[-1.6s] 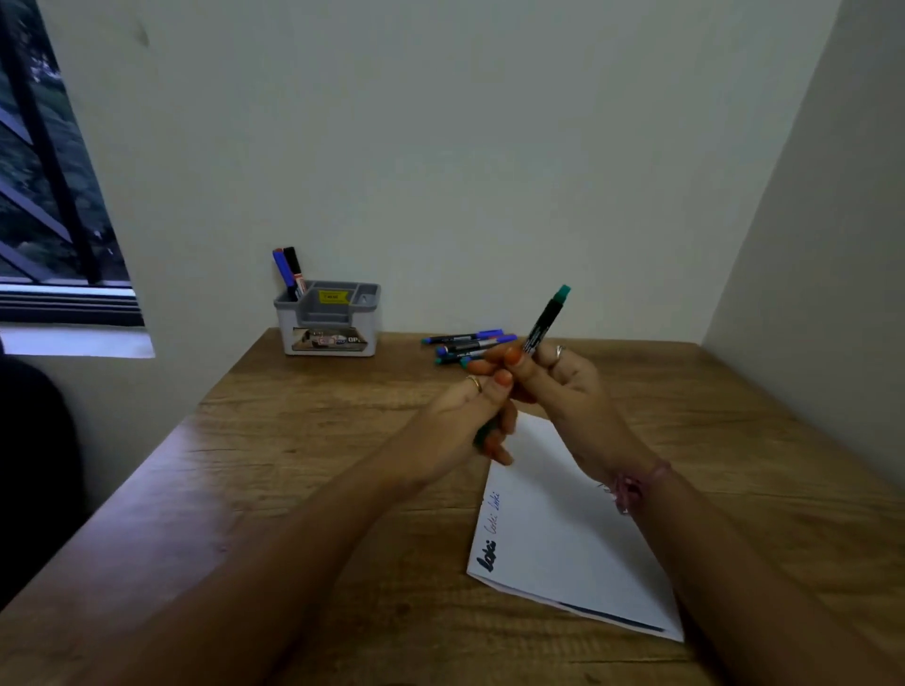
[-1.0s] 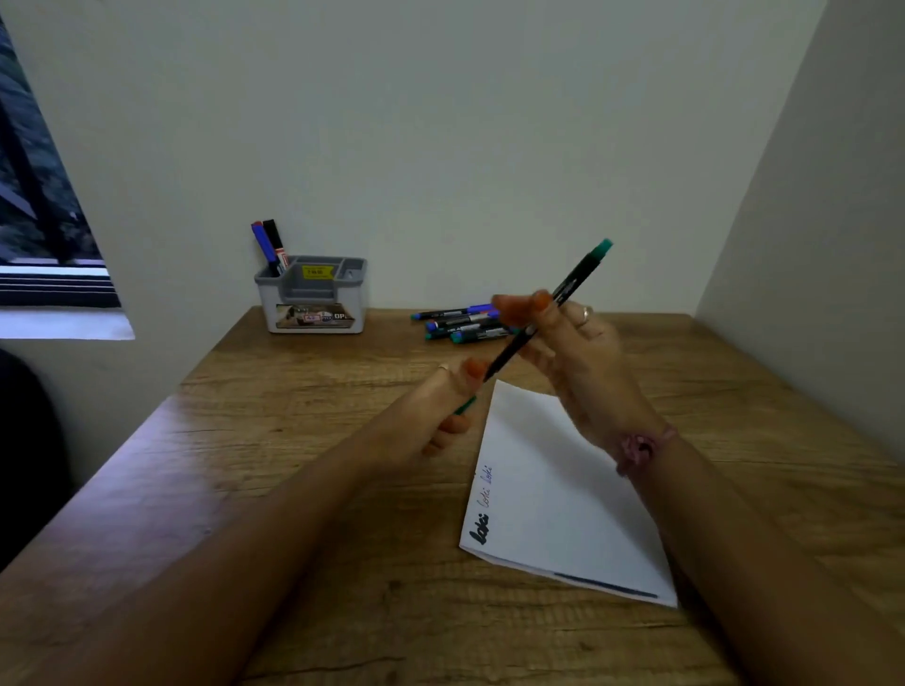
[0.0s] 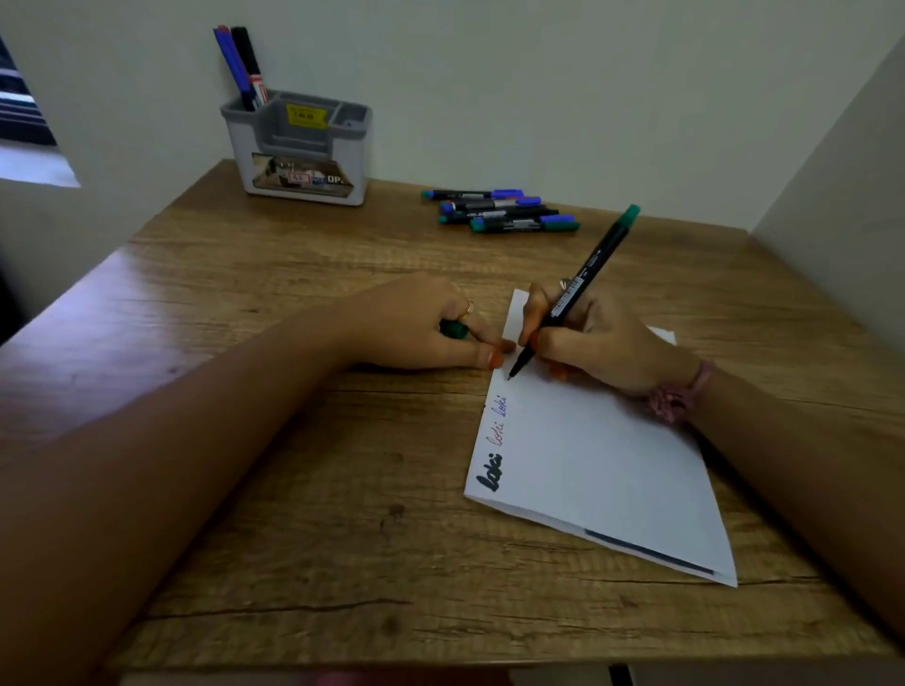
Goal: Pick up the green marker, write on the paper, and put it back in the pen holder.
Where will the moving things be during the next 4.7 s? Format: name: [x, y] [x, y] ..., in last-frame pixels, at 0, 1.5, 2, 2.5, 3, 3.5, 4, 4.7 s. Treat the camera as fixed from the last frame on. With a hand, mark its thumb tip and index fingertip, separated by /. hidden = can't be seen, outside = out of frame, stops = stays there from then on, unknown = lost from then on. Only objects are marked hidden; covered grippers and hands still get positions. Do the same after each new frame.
green marker: [573, 293] [572, 293] [577, 289] [602, 260] [592, 285] [568, 271] [522, 233] [371, 144]
green marker cap: [452, 328] [456, 326] [456, 325] [455, 313] [457, 296] [500, 265] [454, 198] [312, 99]
left hand: [504, 350]/[516, 334] [506, 355]/[520, 339] [505, 350]/[519, 337] [509, 346]/[523, 306] [518, 332]/[527, 284] [487, 281]/[512, 247] [460, 216]/[451, 194] [326, 117]/[333, 107]
right hand: [526, 341]/[525, 337] [526, 341]/[524, 337] [525, 335]/[528, 332] [533, 296]/[535, 297] [541, 279]/[540, 279] [566, 271]/[513, 256] [545, 264]/[540, 259] [513, 329]/[495, 277]

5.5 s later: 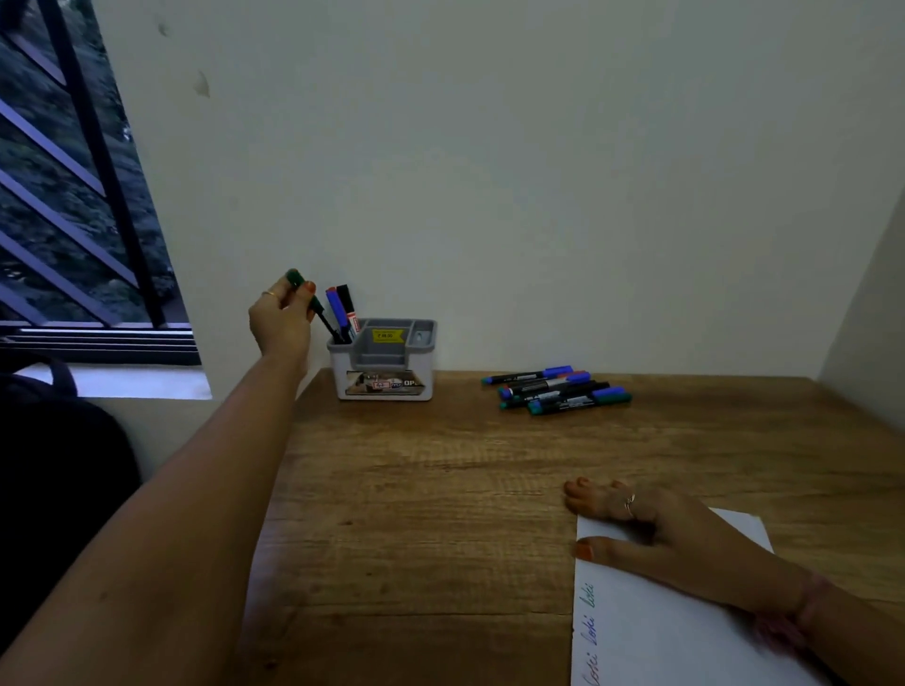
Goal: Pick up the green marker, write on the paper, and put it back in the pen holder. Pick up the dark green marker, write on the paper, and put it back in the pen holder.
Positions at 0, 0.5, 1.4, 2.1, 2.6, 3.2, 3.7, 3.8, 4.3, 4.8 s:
green marker: [320, 311] [326, 315] [337, 323] stops
dark green marker: [585, 403] [585, 403] [569, 406] [657, 420] [651, 431] [667, 486] [638, 475] stops
green marker cap: [301, 286] [311, 293] [329, 306] stops
dark green marker cap: [615, 399] [615, 399] [594, 402] [637, 492] [587, 509] [537, 526] stops
left hand: [311, 286]/[297, 276] [360, 307]/[344, 292] [548, 411]/[542, 397] [651, 484]/[650, 489] [652, 463]/[679, 525] [597, 611]/[543, 556] [596, 613]/[569, 560] [603, 626]/[574, 558] [584, 610]/[554, 551] [595, 630]/[583, 529]
right hand: [590, 554]/[556, 490] [587, 549]/[553, 490] [581, 531]/[561, 473] [667, 446]/[635, 424] [647, 453]/[610, 461] [643, 480]/[600, 488] [599, 521]/[601, 521] [601, 525]/[602, 524] stops

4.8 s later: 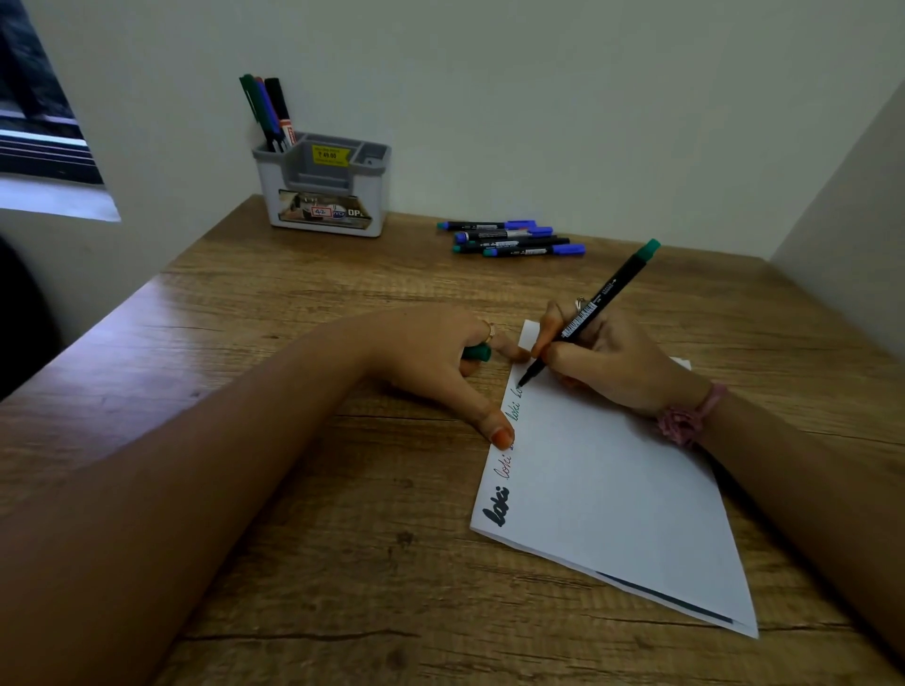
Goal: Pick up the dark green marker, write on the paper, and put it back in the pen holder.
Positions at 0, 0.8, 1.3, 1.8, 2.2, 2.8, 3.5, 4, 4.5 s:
dark green marker: [588, 313] [591, 308] [590, 309] [621, 309] [576, 325] [548, 265] [536, 276] [533, 283] [236, 61]
dark green marker cap: [477, 352] [477, 351] [478, 352] [479, 330] [478, 334] [481, 232] [525, 220] [512, 231] [185, 3]
left hand: [518, 434]/[521, 360] [521, 433]/[500, 365] [521, 441]/[526, 353] [524, 402]/[541, 288] [524, 389]/[541, 323] [488, 232]/[488, 220] [531, 231]/[542, 201] [515, 238]/[526, 214] [209, 12]/[198, 1]
right hand: [539, 350]/[535, 351] [542, 347]/[541, 345] [542, 343]/[541, 345] [579, 298]/[555, 305] [541, 328]/[546, 322] [573, 284]/[574, 268] [521, 311]/[520, 356] [522, 312]/[518, 348] [522, 373]/[491, 314]

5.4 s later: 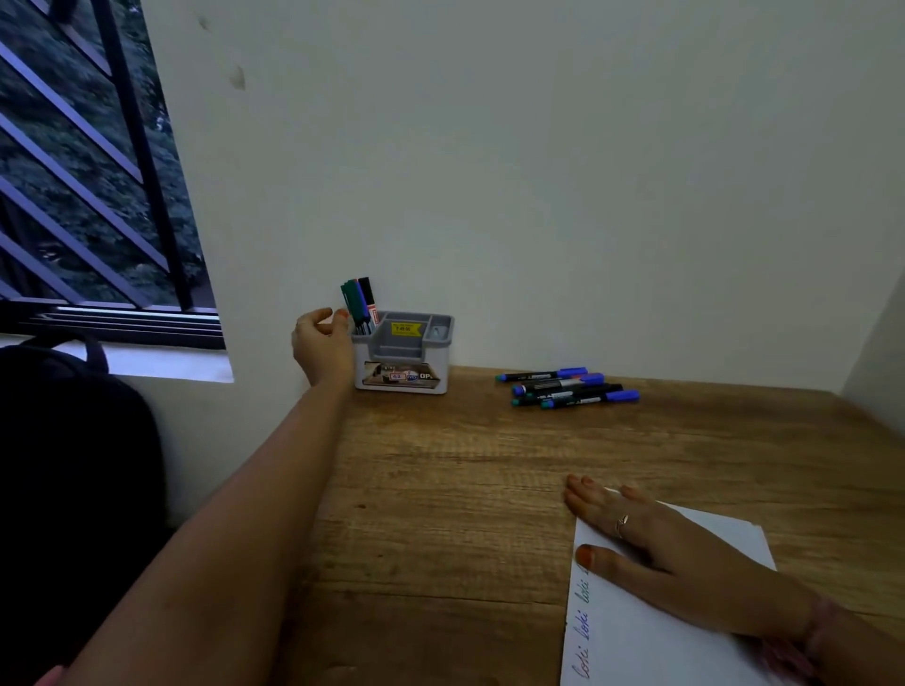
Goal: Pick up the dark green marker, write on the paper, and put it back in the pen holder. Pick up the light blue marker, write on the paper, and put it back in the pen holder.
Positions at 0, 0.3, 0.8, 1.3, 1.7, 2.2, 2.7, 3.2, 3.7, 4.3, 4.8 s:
light blue marker: [591, 399] [591, 399] [591, 399] [607, 406] [634, 424] [761, 436] [719, 466] [718, 498] [737, 491] [678, 493] [635, 465]
blue marker cap: [622, 396] [622, 396] [622, 396] [636, 403] [650, 426] [683, 481] [655, 499] [628, 516] [602, 532] [527, 502] [528, 498]
left hand: [338, 310]/[327, 312] [493, 357]/[487, 359] [578, 402]/[561, 375] [572, 401]/[559, 382] [599, 406]/[595, 392] [662, 443]/[659, 460] [669, 492]/[688, 532] [688, 520]/[688, 570] [666, 488]/[664, 541] [582, 546]/[585, 516] [573, 520]/[584, 502]
right hand: [590, 555]/[553, 482] [580, 549]/[559, 482] [582, 553]/[562, 481] [582, 546]/[562, 481] [617, 478]/[604, 441] [723, 394]/[640, 406] [649, 457]/[627, 483] [666, 428]/[612, 482] [683, 436]/[613, 458] [611, 512]/[602, 511] [593, 513]/[594, 516]

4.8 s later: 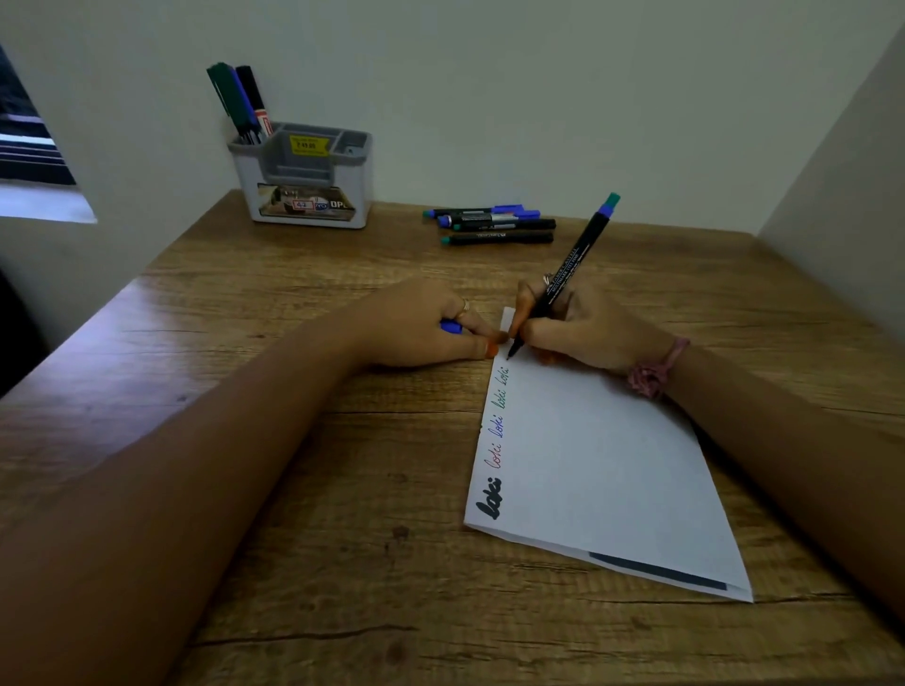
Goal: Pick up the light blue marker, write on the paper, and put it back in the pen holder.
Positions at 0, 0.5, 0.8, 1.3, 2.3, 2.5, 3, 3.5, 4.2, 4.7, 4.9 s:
light blue marker: [563, 276] [561, 278] [563, 276] [565, 272] [570, 262] [606, 244] [572, 267] [546, 288] [518, 235] [483, 233] [349, 176]
blue marker cap: [451, 327] [452, 325] [451, 326] [452, 325] [451, 323] [450, 309] [453, 303] [469, 298] [449, 213] [418, 193] [289, 144]
left hand: [494, 340]/[507, 325] [493, 338]/[504, 327] [496, 338]/[508, 325] [493, 338]/[504, 326] [495, 331]/[508, 319] [498, 321]/[514, 260] [499, 318]/[514, 249] [500, 309]/[522, 238] [457, 214]/[445, 202] [413, 198]/[420, 182] [296, 140]/[300, 128]
right hand: [515, 331]/[516, 332] [509, 331]/[514, 335] [513, 330]/[514, 334] [513, 327]/[520, 331] [509, 314]/[518, 315] [543, 262]/[529, 279] [524, 276]/[528, 277] [538, 273]/[500, 280] [538, 249]/[535, 253] [529, 281]/[520, 267] [524, 328]/[520, 323]

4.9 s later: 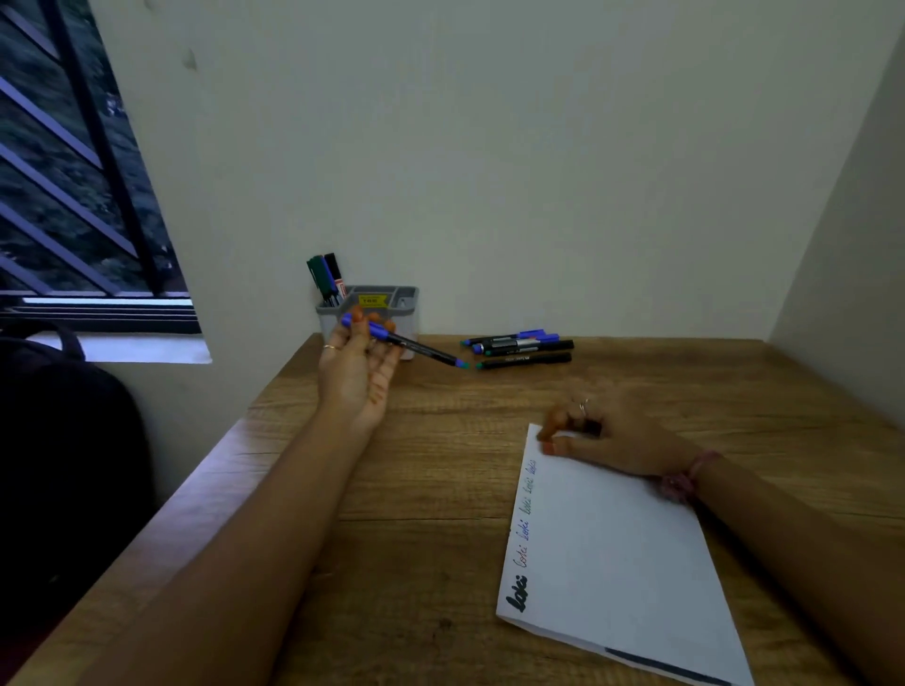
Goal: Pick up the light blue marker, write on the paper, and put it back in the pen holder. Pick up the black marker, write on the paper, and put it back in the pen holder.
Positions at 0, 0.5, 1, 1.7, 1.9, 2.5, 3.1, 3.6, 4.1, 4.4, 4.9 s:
light blue marker: [404, 342] [282, 239] [322, 283] stops
black marker: [525, 361] [525, 361] [525, 361] [525, 361] [526, 362] [544, 379] [566, 372] [619, 351] [592, 402] [596, 385] [571, 393]
blue marker cap: [366, 328] [252, 216] [317, 270] stops
black marker cap: [556, 358] [556, 358] [556, 358] [556, 358] [555, 356] [549, 426] [504, 428] [470, 429] [491, 446] stops
left hand: [368, 316]/[371, 307] [256, 208]/[247, 196] [324, 278]/[303, 269] [494, 344]/[492, 334] [500, 362]/[499, 358] [546, 340]/[553, 308] [560, 386]/[561, 424] [527, 391]/[529, 391] [542, 490]/[531, 433] [541, 499]/[540, 429] [540, 502]/[511, 455]
right hand: [543, 444]/[541, 438] [547, 442]/[537, 438] [545, 443]/[538, 440] [546, 444]/[540, 440] [546, 443]/[539, 439] [542, 376]/[533, 357] [547, 376]/[549, 391] [588, 354]/[597, 353] [558, 424]/[553, 431] [559, 422]/[555, 420] [539, 433]/[540, 430]

